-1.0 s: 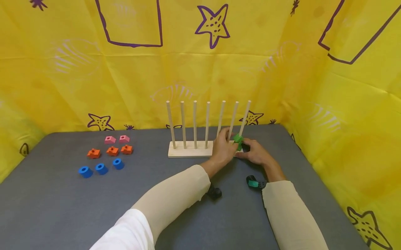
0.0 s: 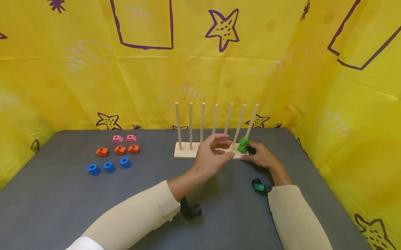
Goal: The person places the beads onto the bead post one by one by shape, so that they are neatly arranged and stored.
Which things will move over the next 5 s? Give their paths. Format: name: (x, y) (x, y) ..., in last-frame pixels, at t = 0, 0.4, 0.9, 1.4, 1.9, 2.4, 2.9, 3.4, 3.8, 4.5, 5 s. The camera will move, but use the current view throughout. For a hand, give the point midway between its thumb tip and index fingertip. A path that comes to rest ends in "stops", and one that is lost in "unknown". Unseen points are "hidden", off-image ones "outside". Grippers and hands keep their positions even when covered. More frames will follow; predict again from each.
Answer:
blue cylindrical bead: (93, 169) (93, 169) (93, 169) (93, 169) (93, 169) (93, 169) (93, 169) (93, 169) (93, 168) (88, 165) (95, 148)
left hand: (230, 145) (210, 143) (177, 144) (129, 143) (99, 141) (81, 147) (76, 152) (84, 161) (88, 165) (86, 163) (96, 146)

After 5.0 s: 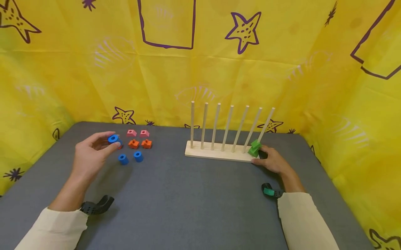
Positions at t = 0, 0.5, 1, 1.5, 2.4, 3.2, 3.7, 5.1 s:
blue cylindrical bead: (114, 140) (156, 125) (205, 108) (236, 97) (248, 109) (240, 130) (237, 140) (233, 149)
left hand: (114, 139) (156, 123) (205, 106) (239, 96) (247, 105) (238, 125) (234, 136) (222, 138)

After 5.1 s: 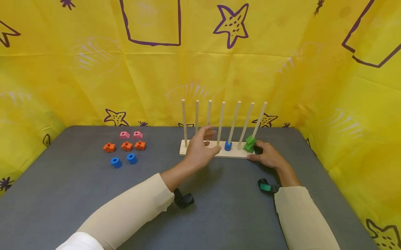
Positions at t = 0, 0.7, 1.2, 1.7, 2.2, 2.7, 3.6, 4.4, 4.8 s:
blue cylindrical bead: (116, 162) (116, 162) (116, 162) (116, 162) (114, 162) (112, 151) (175, 116) (213, 94) (229, 92)
left hand: (214, 136) (147, 133) (110, 139) (107, 152) (111, 159) (111, 149) (174, 115) (214, 92) (231, 90)

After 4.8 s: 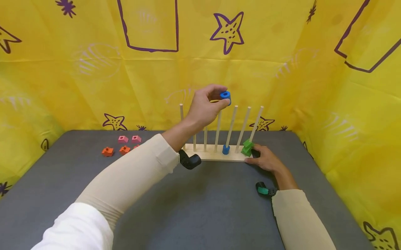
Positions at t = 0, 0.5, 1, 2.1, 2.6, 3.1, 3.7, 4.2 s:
blue cylindrical bead: (226, 97) (233, 96) (236, 103) (231, 124) (229, 135) (228, 140) (227, 143) (227, 144)
left hand: (227, 94) (235, 94) (238, 102) (230, 125) (228, 134) (226, 139) (225, 140) (214, 140)

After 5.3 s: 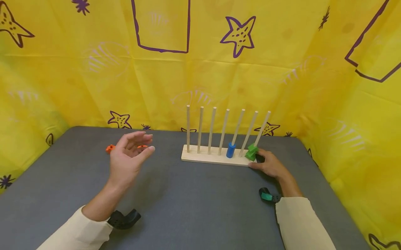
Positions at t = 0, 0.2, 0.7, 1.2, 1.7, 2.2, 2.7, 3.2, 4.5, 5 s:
blue cylindrical bead: (135, 162) (135, 162) (135, 162) (133, 160) (134, 158) (156, 146) (184, 129) (215, 110) (244, 103) (244, 111)
left hand: (146, 141) (135, 141) (127, 146) (130, 156) (134, 156) (156, 143) (184, 128) (216, 108) (245, 101) (244, 105)

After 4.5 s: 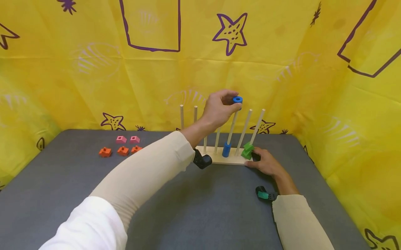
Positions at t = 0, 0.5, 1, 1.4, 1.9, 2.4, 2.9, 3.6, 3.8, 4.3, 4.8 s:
blue cylindrical bead: (237, 101) (237, 109) (235, 115) (233, 124) (230, 133) (228, 140) stops
left hand: (239, 99) (238, 104) (233, 107) (231, 116) (228, 127) (226, 133) (223, 134) (211, 139) (196, 139) (145, 134) (111, 135)

